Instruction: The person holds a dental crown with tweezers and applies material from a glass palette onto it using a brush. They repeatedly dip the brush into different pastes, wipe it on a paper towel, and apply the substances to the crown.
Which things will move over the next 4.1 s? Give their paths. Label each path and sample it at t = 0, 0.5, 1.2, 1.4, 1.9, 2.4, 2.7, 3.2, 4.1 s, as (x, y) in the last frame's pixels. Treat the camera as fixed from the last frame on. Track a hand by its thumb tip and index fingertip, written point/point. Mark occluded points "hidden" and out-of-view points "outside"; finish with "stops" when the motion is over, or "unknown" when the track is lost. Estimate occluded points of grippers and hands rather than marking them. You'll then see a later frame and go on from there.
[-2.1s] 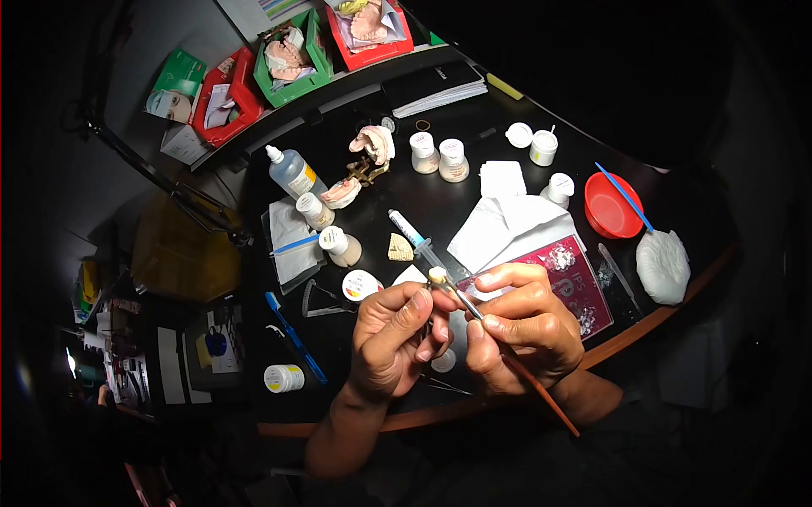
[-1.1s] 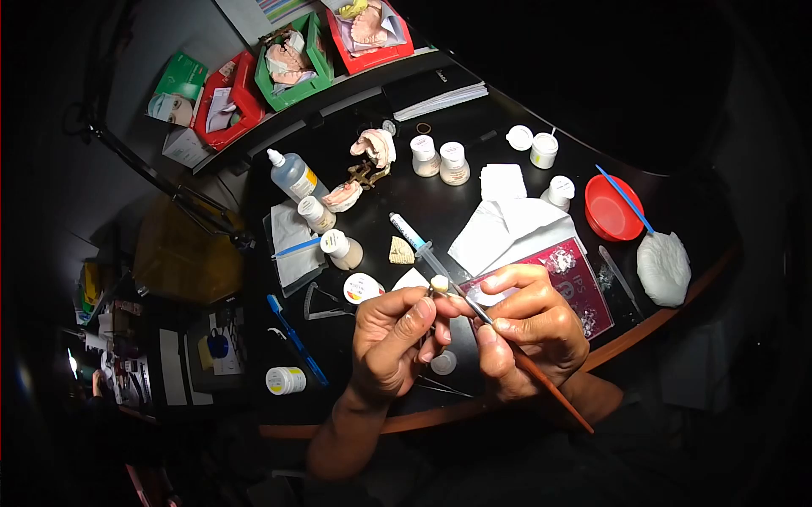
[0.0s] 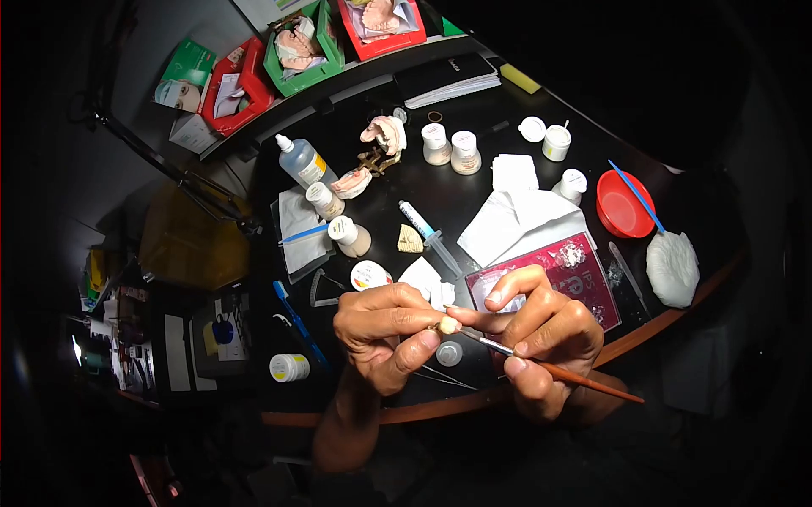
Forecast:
orange-handled fine brush: (551, 369) (546, 377) (605, 353) (577, 391) (570, 393) (569, 392) (573, 393) (581, 352) (550, 370)
ivory dental crown: (448, 326) (446, 331) (443, 316) (451, 311) (461, 307) (462, 309) (468, 299) (464, 316) (462, 326)
metal locking tweezers: (431, 327) (429, 334) (428, 319) (438, 315) (447, 312) (448, 312) (455, 304) hidden hidden
left hand: (434, 334)/(449, 317) (433, 336)/(448, 320) (428, 333)/(446, 302) (439, 324)/(452, 300) (443, 328)/(458, 298) (444, 327)/(459, 300) (452, 313)/(465, 295) (449, 319)/(467, 317) (445, 323)/(474, 314)
right hand: (507, 358)/(520, 349) (495, 364)/(510, 359) (573, 337)/(583, 334) (543, 371)/(554, 373) (537, 374)/(547, 376) (537, 373)/(550, 377) (540, 374)/(550, 376) (538, 347)/(542, 334) (505, 351)/(516, 352)

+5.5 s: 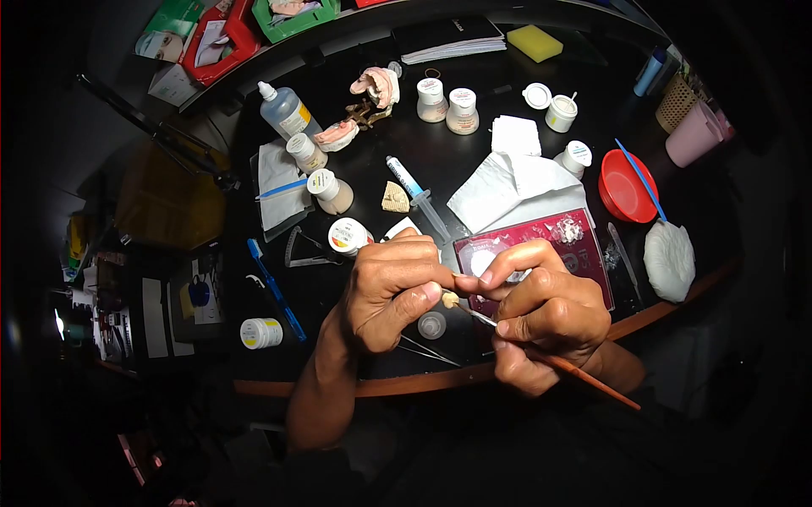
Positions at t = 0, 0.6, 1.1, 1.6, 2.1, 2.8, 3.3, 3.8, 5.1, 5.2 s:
orange-handled fine brush: (548, 357) (557, 355) (556, 344) (556, 349) (557, 352) (595, 330) (562, 383) (557, 383) (546, 370) (545, 370)
ivory dental crown: (449, 299) (456, 300) (460, 305) (459, 304) (456, 303) (434, 283) (451, 297) (453, 300) (453, 313) (452, 312)
metal locking tweezers: hidden hidden hidden hidden hidden (422, 274) (442, 288) (445, 291) hidden hidden
left hand: (432, 295)/(462, 285) (439, 304)/(454, 285) (439, 307)/(448, 286) (437, 306)/(465, 287) (440, 305)/(467, 286) (418, 290)/(439, 270) (436, 303)/(445, 288) (436, 308)/(447, 289) (435, 307)/(465, 301) (436, 307)/(469, 301)
right hand: (495, 332)/(510, 334) (508, 336)/(521, 336) (512, 335)/(519, 330) (508, 336)/(521, 334) (501, 333)/(515, 332) (563, 313)/(571, 309) (527, 360)/(532, 357) (525, 359)/(530, 359) (491, 343)/(509, 347) (491, 346)/(509, 347)

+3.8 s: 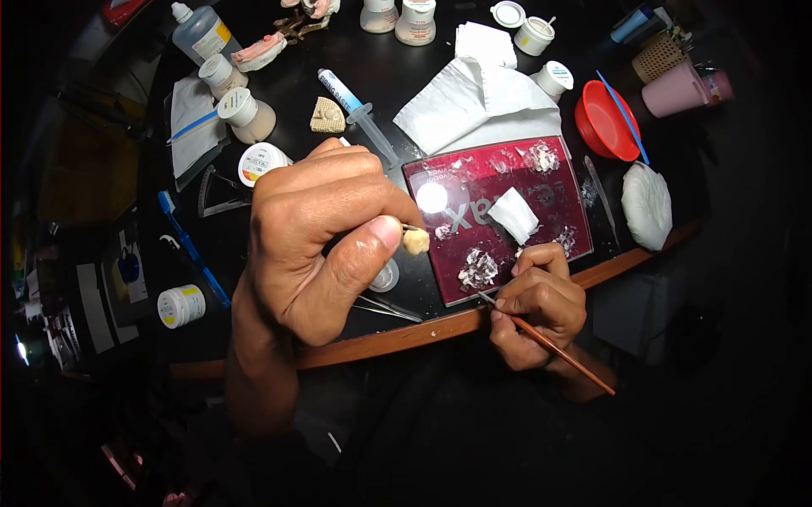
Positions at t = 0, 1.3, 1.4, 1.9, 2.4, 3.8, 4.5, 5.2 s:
orange-handled fine brush: (544, 341) (560, 341) (558, 341) (556, 341) (557, 340) (419, 215) (414, 185) (424, 193)
ivory dental crown: (416, 241) (417, 261) (417, 259) (415, 259) (415, 259) (290, 89) (229, 74) (243, 70)
metal locking tweezers: (403, 228) hidden hidden hidden hidden (327, 206) (308, 197) (319, 209)
left hand: (392, 255)/(404, 226) (390, 254)/(433, 241) (392, 255)/(439, 241) (392, 252)/(442, 235) (388, 259)/(428, 231) (267, 110)/(306, 150) (215, 98)/(246, 116) (225, 99)/(265, 113)
right hand: (502, 312)/(510, 313) (477, 305)/(511, 313) (477, 308)/(511, 313) (476, 307)/(509, 311) (479, 309)/(511, 313) (437, 172)/(431, 136) (413, 163)/(411, 133) (423, 161)/(418, 133)

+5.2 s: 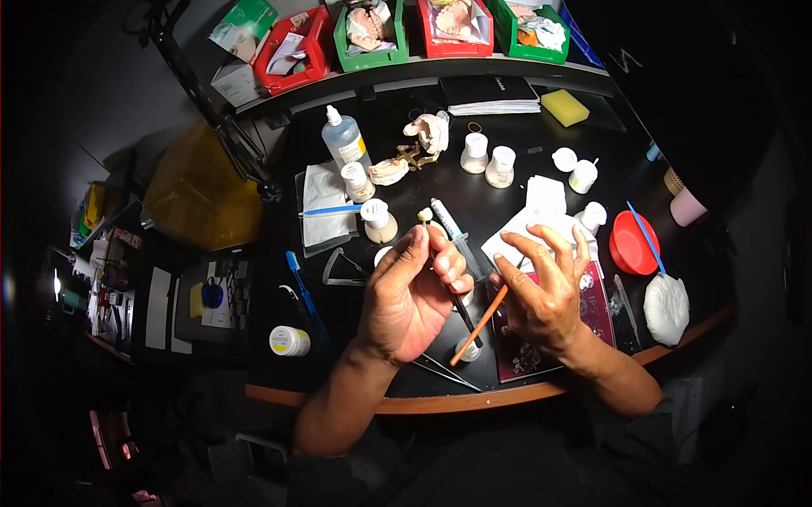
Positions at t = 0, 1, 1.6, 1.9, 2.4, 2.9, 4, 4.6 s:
orange-handled fine brush: (499, 299) (554, 304) (598, 295) (614, 355) (573, 397) (574, 396) (601, 319) (579, 322)
ivory dental crown: (425, 215) (430, 225) (435, 224) (430, 220) (464, 244) (472, 252) (494, 291) (501, 305)
metal locking tweezers: (454, 297) (434, 279) (438, 276) (427, 278) (451, 257) (457, 262) (481, 297) (489, 310)
left hand: (410, 226)/(437, 244) (414, 230)/(456, 244) (416, 229)/(464, 248) (426, 241)/(456, 226) (458, 261)/(463, 236) (463, 268)/(468, 246) (474, 302)/(484, 285) (475, 315)/(492, 292)
right hand: (500, 280)/(500, 262) (527, 275)/(535, 252) (554, 263)/(562, 244) (580, 336)/(576, 329) (542, 380)/(543, 375) (543, 379)/(542, 375) (566, 323)/(561, 309) (545, 323)/(546, 317)

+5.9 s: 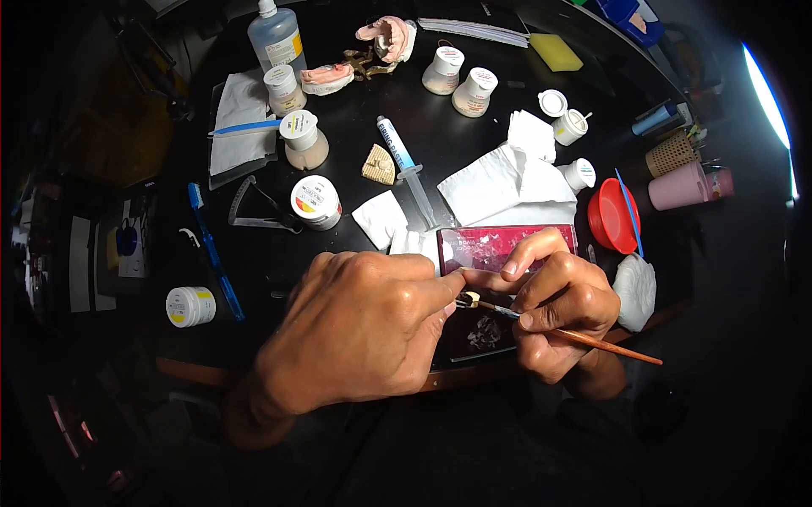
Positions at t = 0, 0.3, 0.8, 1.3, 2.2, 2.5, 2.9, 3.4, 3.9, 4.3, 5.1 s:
orange-handled fine brush: (570, 333) (570, 334) (570, 335) (570, 335) (569, 336) (569, 337) (568, 336) (550, 384) (537, 392) stops
ivory dental crown: (471, 299) (470, 299) (470, 298) (470, 299) (470, 300) (470, 300) (470, 301) (469, 297) (465, 280) (468, 287) (469, 293)
metal locking tweezers: (457, 303) (456, 303) (456, 302) (457, 303) (457, 304) (457, 304) (456, 304) (448, 294) (448, 279) (410, 260) (412, 262)
left hand: (432, 308)/(463, 279) (435, 309)/(460, 282) (432, 308)/(459, 282) (429, 308)/(464, 277) (431, 310)/(457, 282) (430, 313)/(457, 282) (430, 309)/(455, 283) (415, 291)/(426, 290) (417, 277)/(423, 272) (418, 281)/(426, 274) (427, 287)/(439, 276)
right hand: (520, 313)/(532, 322) (519, 314)/(530, 321) (521, 316)/(531, 322) (519, 316)/(533, 323) (516, 318)/(531, 325) (516, 320)/(531, 326) (517, 320)/(531, 324) (515, 367)/(519, 363) (503, 369)/(506, 365) stops

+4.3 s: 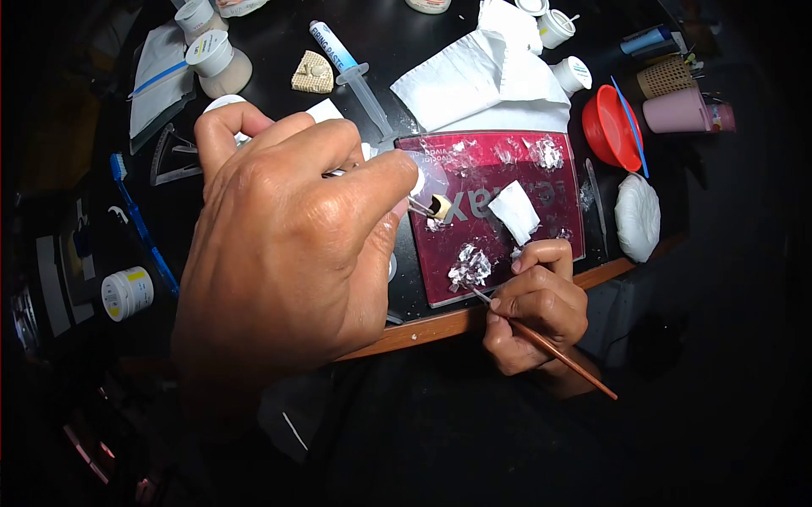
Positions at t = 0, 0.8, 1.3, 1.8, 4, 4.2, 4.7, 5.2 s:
orange-handled fine brush: (543, 342) (541, 344) (623, 295) (616, 243) (606, 239) (606, 240) (608, 242) (610, 246)
ivory dental crown: (440, 207) (444, 215) (455, 219) (461, 224) hidden (459, 230) stops
metal locking tweezers: (349, 175) (353, 179) (366, 182) (378, 191) hidden (379, 198) stops
left hand: (364, 204)/(376, 193) (379, 212)/(396, 195) (387, 221)/(419, 189) (400, 230)/(434, 194) unknown
right hand: (499, 312)/(502, 311) (498, 312)/(500, 311) (562, 280)/(583, 271) (538, 225)/(560, 228) (532, 221)/(553, 231) (532, 222)/(553, 231) (532, 223)/(553, 233) (532, 230)/(556, 232)

